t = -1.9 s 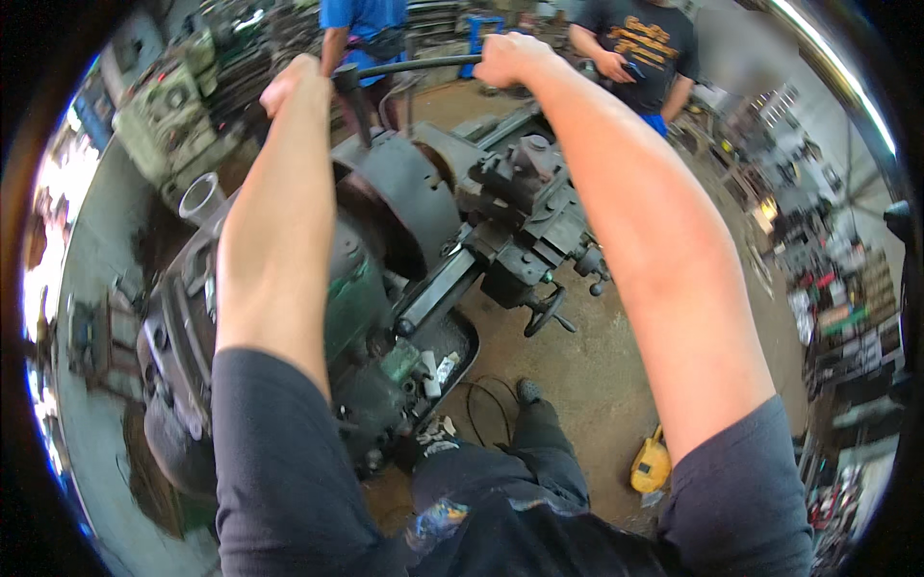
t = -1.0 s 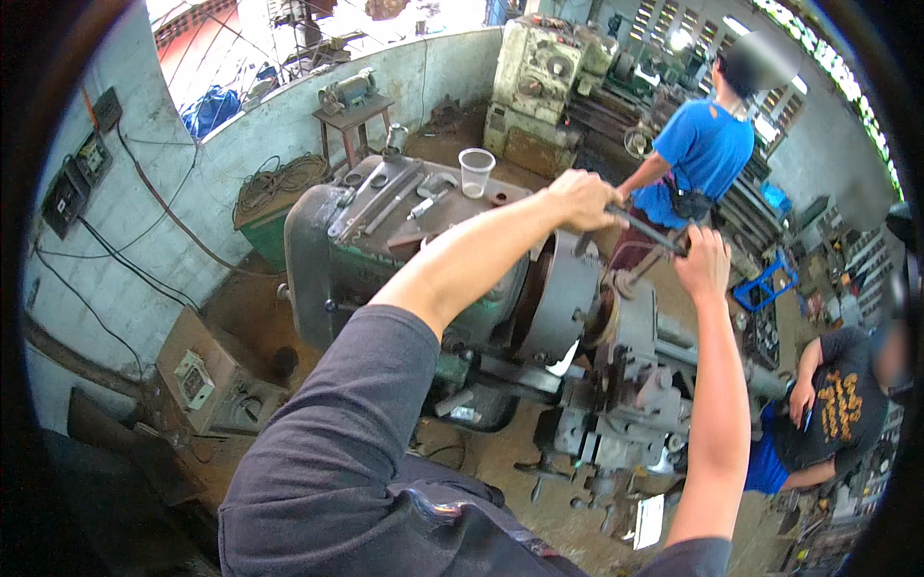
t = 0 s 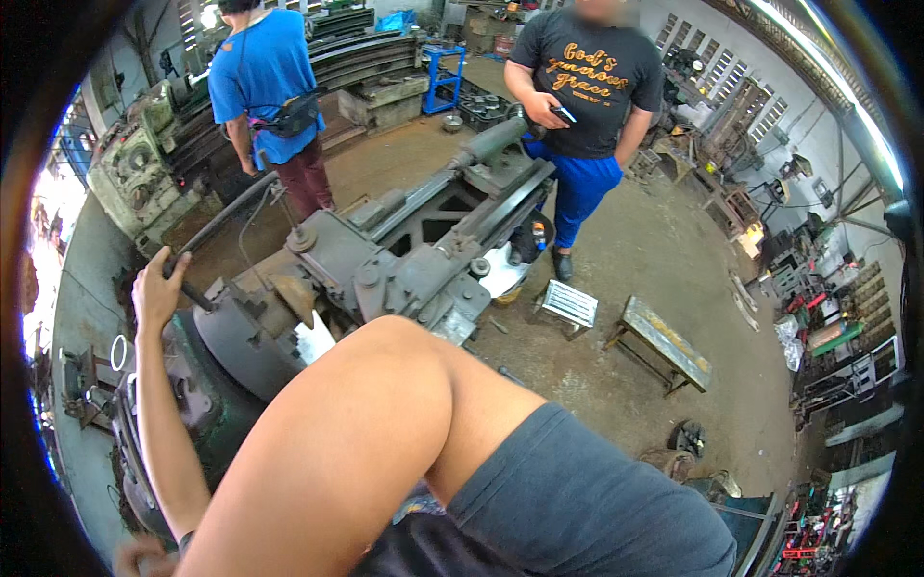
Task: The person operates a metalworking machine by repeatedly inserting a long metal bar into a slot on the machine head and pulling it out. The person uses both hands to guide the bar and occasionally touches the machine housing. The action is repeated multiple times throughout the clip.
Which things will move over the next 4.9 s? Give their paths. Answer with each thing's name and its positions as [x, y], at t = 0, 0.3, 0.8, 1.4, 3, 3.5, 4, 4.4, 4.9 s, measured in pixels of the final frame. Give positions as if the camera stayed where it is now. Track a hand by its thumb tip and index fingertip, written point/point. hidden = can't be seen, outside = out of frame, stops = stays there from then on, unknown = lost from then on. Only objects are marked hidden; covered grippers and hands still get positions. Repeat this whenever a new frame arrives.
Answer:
long T-handle chuck key: [206, 231] [207, 224] [213, 233] [92, 412] [126, 446] stops
round lathe chuck with workpiece: [248, 335] [248, 335] [248, 335] [248, 335] [258, 348] stops
ball-ended crank handle: [491, 382] [491, 382] [491, 382] [491, 382] [491, 382] [517, 391] stops
left hand: [188, 252]/[165, 245] [184, 253]/[163, 246] [198, 253]/[181, 239] [107, 436]/[108, 456] [235, 283]/[214, 291] [234, 274]/[224, 293] stops
right hand: [200, 536]/[178, 503] outside/[207, 573] [293, 536]/[286, 510] [437, 427]/[440, 410] [494, 404]/[496, 399] [510, 394]/[527, 370] [507, 395]/[518, 380] stops

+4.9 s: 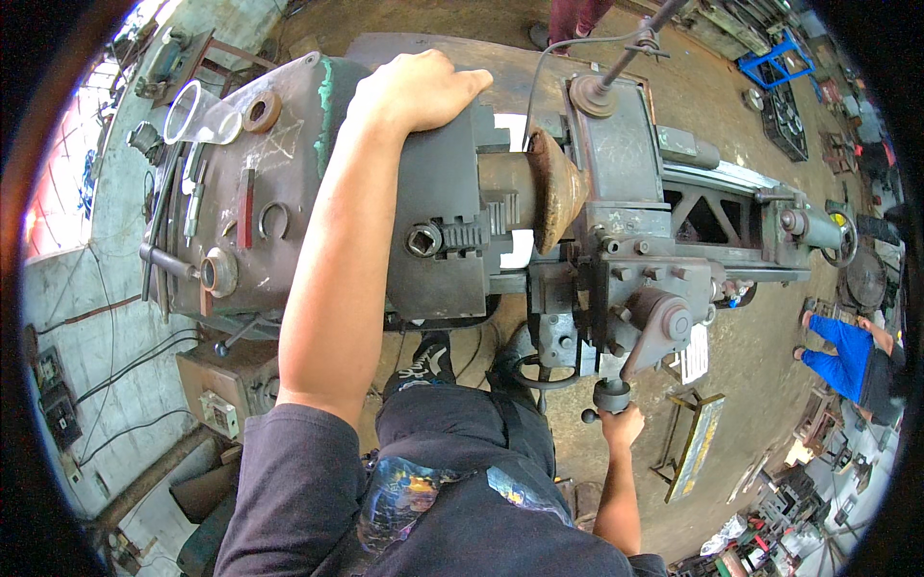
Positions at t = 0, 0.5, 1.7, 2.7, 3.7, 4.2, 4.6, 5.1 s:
round lathe chuck with workpiece: [439, 208] [439, 208] [431, 196] [436, 189] stops
left hand: [484, 80]/[436, 85] [485, 80]/[436, 82] [455, 238]/[390, 172] [451, 307]/[422, 284] [439, 298]/[426, 283] [447, 310]/[404, 276] [431, 225]/[384, 252] [448, 298]/[411, 284]

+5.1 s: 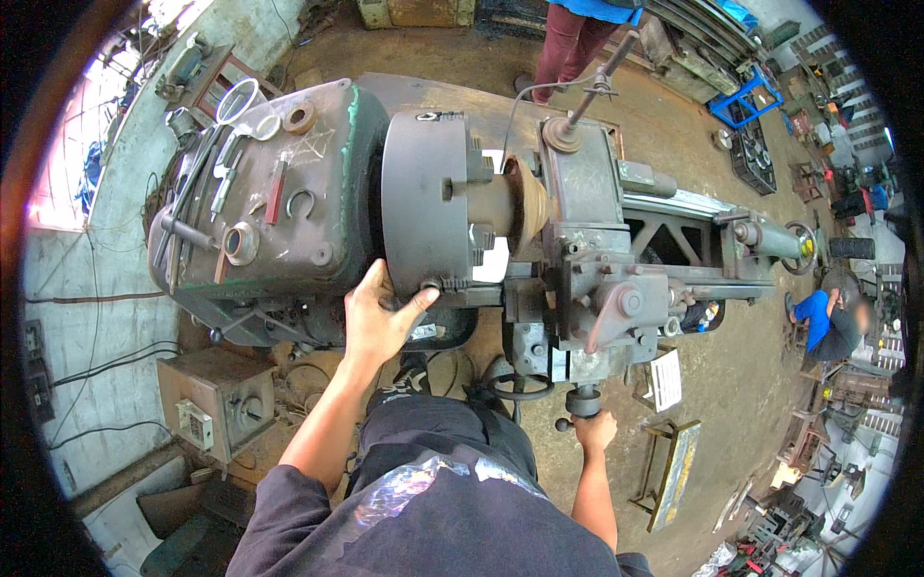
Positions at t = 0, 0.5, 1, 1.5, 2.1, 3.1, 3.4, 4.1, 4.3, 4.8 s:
round lathe chuck with workpiece: [429, 202] [426, 204] [429, 205] [429, 204] [430, 205] [432, 207] [432, 205] [436, 204] [435, 208] [437, 226]
left hand: [436, 288]/[405, 277] [435, 307]/[399, 270] [435, 304]/[405, 272] [435, 301]/[404, 273] [417, 264]/[368, 208] [476, 119]/[440, 114] [476, 110]/[441, 111] [478, 116]/[442, 115] [474, 108]/[441, 108] [383, 156]/[383, 134]
right hand: [575, 417]/[591, 416] [573, 417]/[592, 418] [574, 416]/[591, 415] [574, 415]/[591, 415] [574, 415]/[591, 413] [575, 414]/[591, 415] [576, 414]/[591, 414] [535, 408]/[552, 366] [526, 317]/[536, 277] [420, 150]/[460, 103]

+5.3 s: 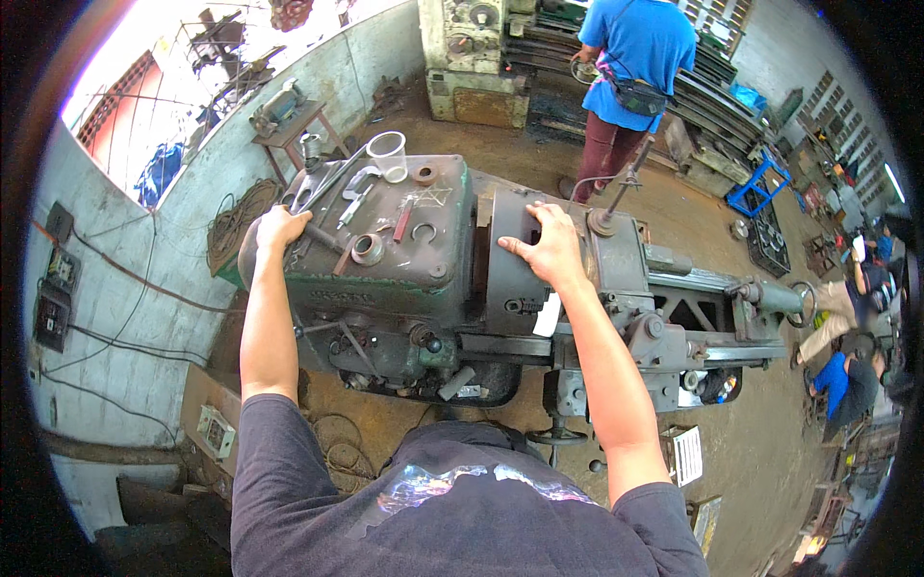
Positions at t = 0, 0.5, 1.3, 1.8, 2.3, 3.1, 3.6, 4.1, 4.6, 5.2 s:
long T-handle chuck key: [321, 195] [275, 172] [551, 147] [574, 143] [565, 151] [501, 155] [467, 143] [468, 124] [499, 137] [545, 177]
left hand: [308, 214]/[283, 215] [265, 208]/[256, 207] [524, 165]/[513, 149] [534, 159]/[528, 139] [518, 176]/[513, 160] [400, 135]/[396, 164] [374, 133]/[354, 166] [375, 113]/[358, 134] [404, 116]/[385, 127] [485, 149]/[454, 146]
right hand: [500, 245]/[531, 210] [498, 268]/[528, 225] [497, 289]/[528, 245] [486, 290]/[516, 245] [515, 269]/[534, 243] [568, 174]/[575, 150] [550, 142]/[550, 126] [550, 137]/[554, 118] [581, 163]/[581, 146] [605, 201]/[616, 189]

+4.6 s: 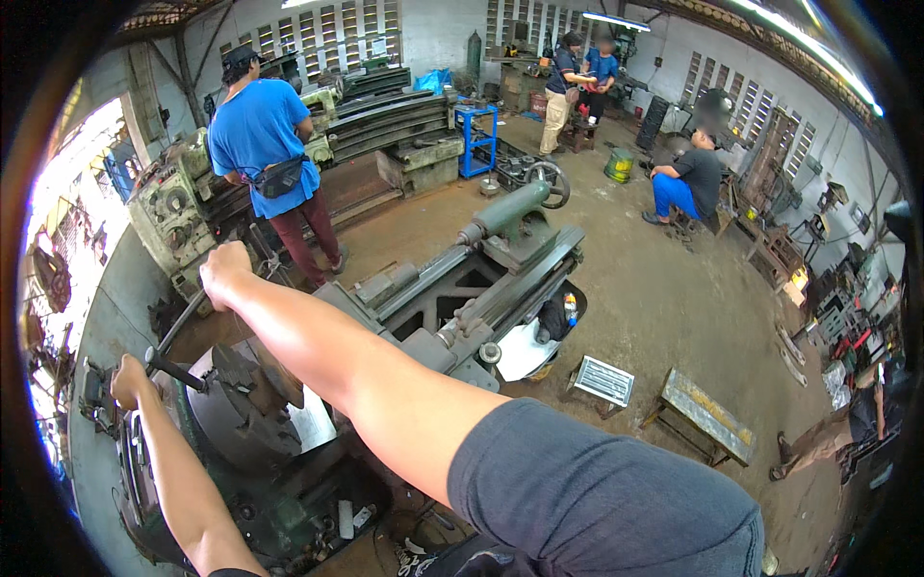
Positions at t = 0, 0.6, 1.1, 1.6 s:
long T-handle chuck key: [176, 326] [201, 334] [197, 322] [378, 391]
left hand: [125, 358]/[126, 373] [158, 350]/[151, 360] [163, 403]/[165, 404] [249, 396]/[207, 376]
right hand: [222, 297]/[217, 284] [242, 313]/[247, 294] [160, 380]/[161, 351] [373, 377]/[377, 350]

